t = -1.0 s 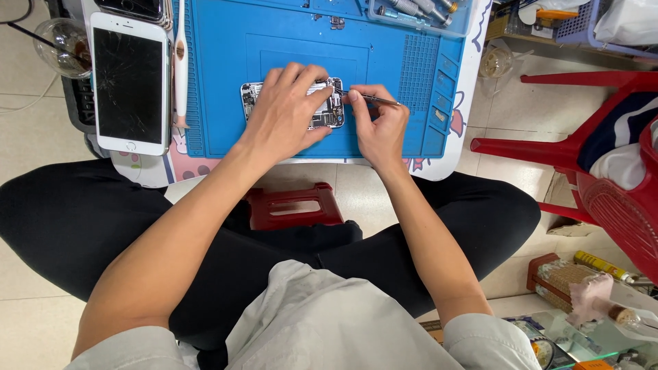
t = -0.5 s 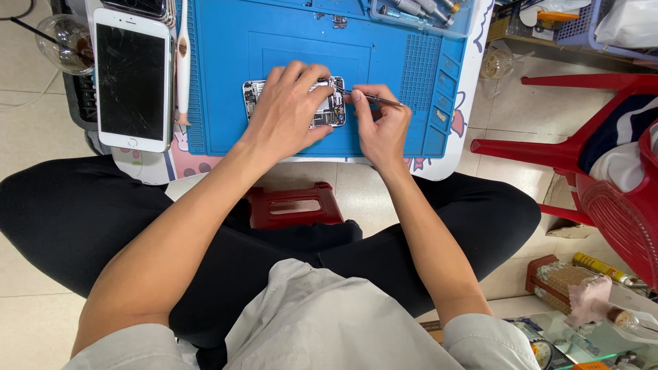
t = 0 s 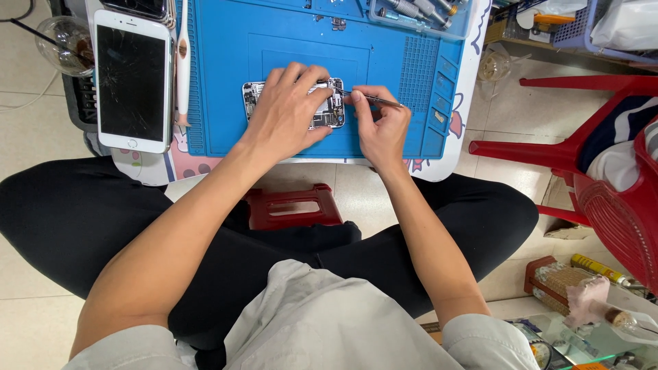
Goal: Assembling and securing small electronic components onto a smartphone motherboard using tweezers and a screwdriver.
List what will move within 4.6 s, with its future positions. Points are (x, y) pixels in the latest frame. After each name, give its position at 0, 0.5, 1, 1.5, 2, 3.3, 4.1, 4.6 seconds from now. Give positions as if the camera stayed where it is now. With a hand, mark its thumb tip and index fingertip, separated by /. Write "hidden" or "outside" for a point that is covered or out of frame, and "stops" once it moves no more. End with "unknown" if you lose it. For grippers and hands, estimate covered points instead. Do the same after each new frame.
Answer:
metal tweezers: (374, 99) (412, 101) (397, 109) stops
grey precision screwdriver: hidden (425, 3) (425, 3) (425, 3) (424, 3) (385, 78) (371, 85) (369, 85)
left hand: (331, 128)/(328, 91) (324, 128)/(327, 95) (316, 130)/(319, 102) (311, 127)/(316, 105) (315, 128)/(317, 105) (310, 131)/(319, 101) (311, 130)/(324, 97) (311, 131)/(325, 98)
right hand: (356, 92)/(352, 91) (408, 96)/(402, 89) (401, 122)/(395, 102) (437, 58)/(431, 55) (434, 11)/(435, 4) (377, 88)/(375, 76) (354, 91)/(353, 83) (353, 91)/(352, 82)

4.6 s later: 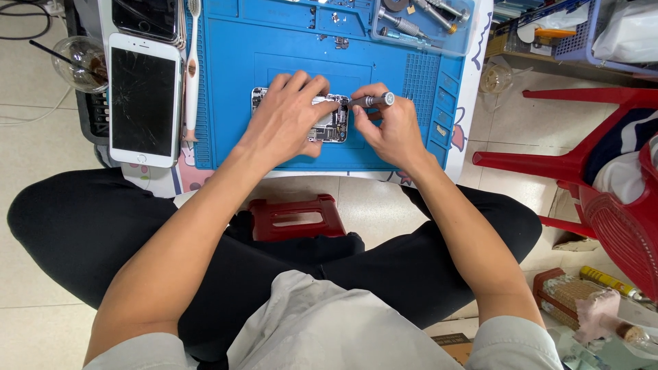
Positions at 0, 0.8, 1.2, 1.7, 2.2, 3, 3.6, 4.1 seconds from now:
grey precision screwdriver: (371, 101) (358, 98) (353, 94) (351, 99) (348, 98) (429, 13) (425, 15) (425, 20)
left hand: (315, 144)/(328, 112) (317, 145)/(334, 103) (317, 145)/(332, 104) (317, 146)/(333, 105) (316, 146)/(331, 105) (318, 144)/(331, 102) (320, 142)/(338, 102) (319, 142)/(331, 105)
right hand: (356, 106)/(355, 98) (345, 94)/(361, 89) (350, 89)/(354, 89) (360, 94)/(347, 84) (353, 86)/(346, 83) (445, 17)/(441, 7) (438, 23)/(439, 12) (443, 28)/(439, 24)

